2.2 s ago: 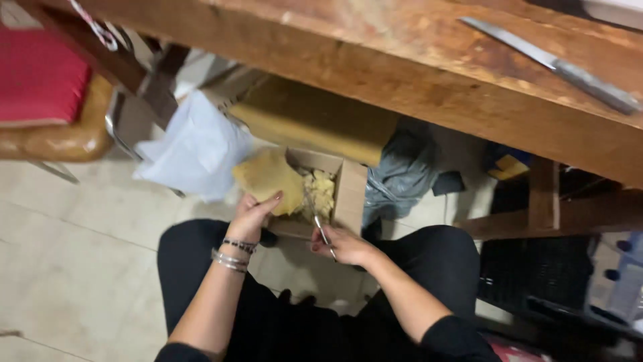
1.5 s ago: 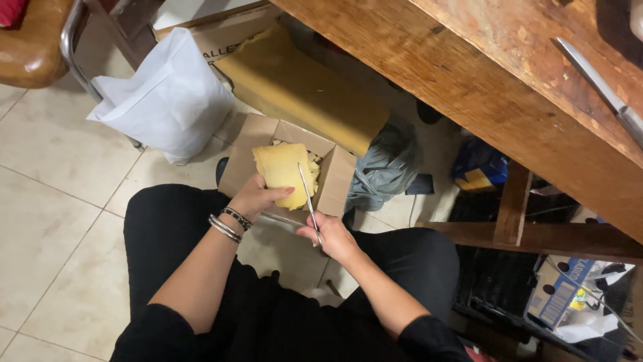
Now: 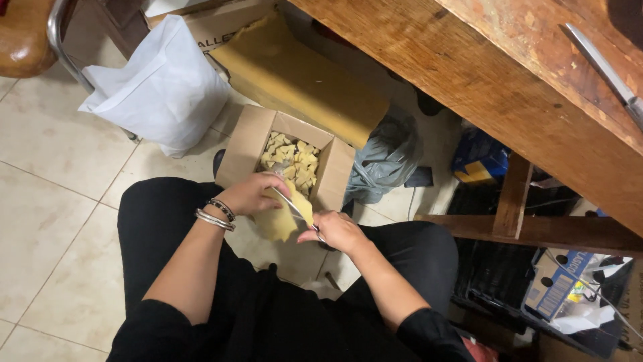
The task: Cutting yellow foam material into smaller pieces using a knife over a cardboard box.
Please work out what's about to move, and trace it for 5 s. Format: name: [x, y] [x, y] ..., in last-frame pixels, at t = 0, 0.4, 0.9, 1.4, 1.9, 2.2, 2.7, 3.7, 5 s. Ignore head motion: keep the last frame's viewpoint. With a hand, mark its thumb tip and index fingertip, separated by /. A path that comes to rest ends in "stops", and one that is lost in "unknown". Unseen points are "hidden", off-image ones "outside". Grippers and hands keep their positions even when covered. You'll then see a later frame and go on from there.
metal scissors: [304, 218] [316, 206] [312, 198] [308, 202] [306, 202] [307, 199] [302, 206] [322, 187] [307, 206]
small yellow foam sheet: [281, 213] [279, 202] [276, 223] [279, 227] [281, 225] [282, 226] [283, 227] [291, 198] [289, 181]
left hand: [282, 209]/[288, 196] [278, 193]/[277, 163] [278, 212]/[283, 179] [283, 221]/[291, 182] [283, 216]/[288, 176] [285, 216]/[291, 183] [285, 217]/[290, 187] [294, 182]/[273, 147] [302, 200]/[300, 186]
right hand: [299, 237]/[317, 231] [307, 223]/[315, 231] [303, 210]/[309, 219] [302, 215]/[306, 223] [302, 216]/[306, 227] [297, 216]/[305, 222] [297, 224]/[299, 224] [306, 205]/[309, 201] [295, 222]/[304, 224]

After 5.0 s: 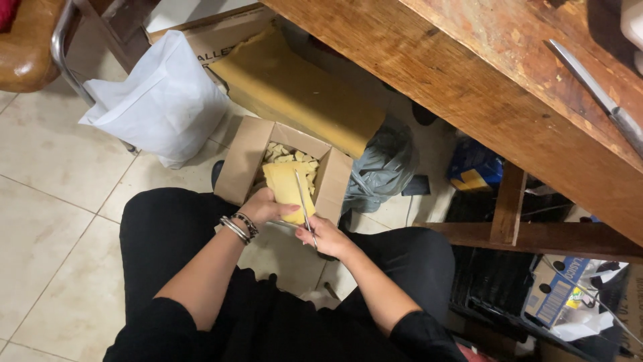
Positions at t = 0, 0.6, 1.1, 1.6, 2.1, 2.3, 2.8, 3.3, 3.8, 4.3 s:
small yellow foam sheet: [287, 189] [292, 212] [288, 221] [275, 204] [274, 215] [271, 215] [275, 207] [275, 221] [279, 225] [277, 219]
left hand: [300, 208]/[298, 194] [290, 199]/[281, 181] [293, 210]/[292, 193] [271, 177]/[272, 170] [277, 194]/[269, 183] [271, 192]/[267, 183] [275, 182]/[269, 178] [276, 191]/[272, 184] [283, 197]/[280, 189] [278, 192]/[275, 186]
right hand: [294, 229]/[302, 231] [291, 233]/[309, 235] [288, 243]/[312, 243] [302, 244]/[313, 240] [301, 224]/[307, 231] [299, 225]/[306, 232] [299, 227]/[305, 233] [298, 226]/[305, 232] [298, 227]/[301, 232] [298, 231]/[303, 238]

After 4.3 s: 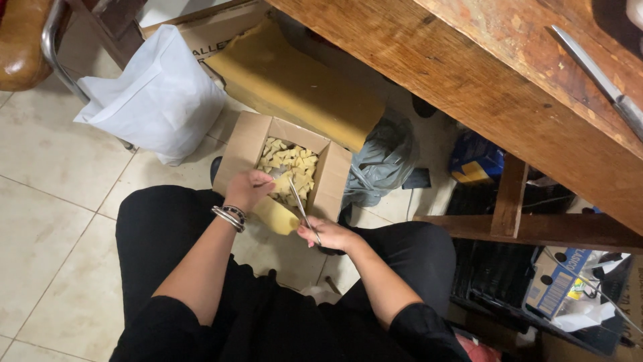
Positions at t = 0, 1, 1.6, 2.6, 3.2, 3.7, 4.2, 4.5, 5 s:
metal scissors: [302, 212] [296, 212] [314, 200] [303, 203] [302, 207] [301, 209] [301, 212] [301, 217] [310, 206]
small yellow foam sheet: [277, 215] [278, 221] [289, 212] [275, 162] [288, 189] [294, 206] [277, 210] [264, 220] [261, 212]
left hand: [277, 188]/[274, 182] [282, 194]/[273, 186] [289, 176]/[276, 155] [282, 174]/[274, 167] [280, 169]/[270, 158] [298, 188]/[282, 170] [301, 181]/[291, 177] [292, 184]/[282, 182] [285, 166]/[269, 183]
right hand: [298, 227]/[303, 233] [288, 232]/[301, 237] [301, 218]/[303, 212] [292, 225]/[304, 228] [293, 229]/[303, 232] [291, 231]/[309, 233] [295, 240]/[306, 237] [296, 243]/[309, 239] [308, 225]/[311, 232]

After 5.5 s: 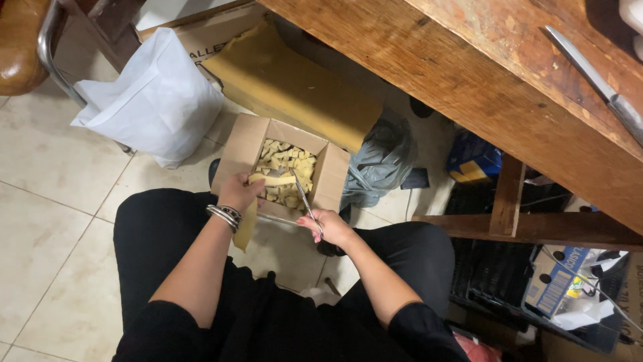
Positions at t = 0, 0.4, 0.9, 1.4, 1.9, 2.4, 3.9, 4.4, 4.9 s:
metal scissors: [305, 203] [305, 206] [302, 207] [299, 208] [297, 209] [296, 208] [320, 189] [299, 212] [296, 207]
small yellow foam sheet: [245, 223] [249, 226] [248, 226] [250, 227] [253, 226] [256, 225] [292, 173] [279, 165] [277, 163]
left hand: [271, 184]/[260, 188] [280, 185]/[264, 184] [271, 185]/[265, 180] [280, 190]/[271, 184] [280, 190]/[272, 185] [281, 188]/[275, 187] [290, 185]/[282, 178] [284, 178]/[274, 173] [279, 173]/[271, 170]
right hand: [297, 220]/[305, 228] [300, 220]/[301, 231] [296, 220]/[300, 233] [292, 223]/[296, 231] [289, 226]/[293, 235] [290, 226]/[291, 232] [302, 208]/[303, 201] [289, 230]/[294, 225] [288, 229]/[294, 232]

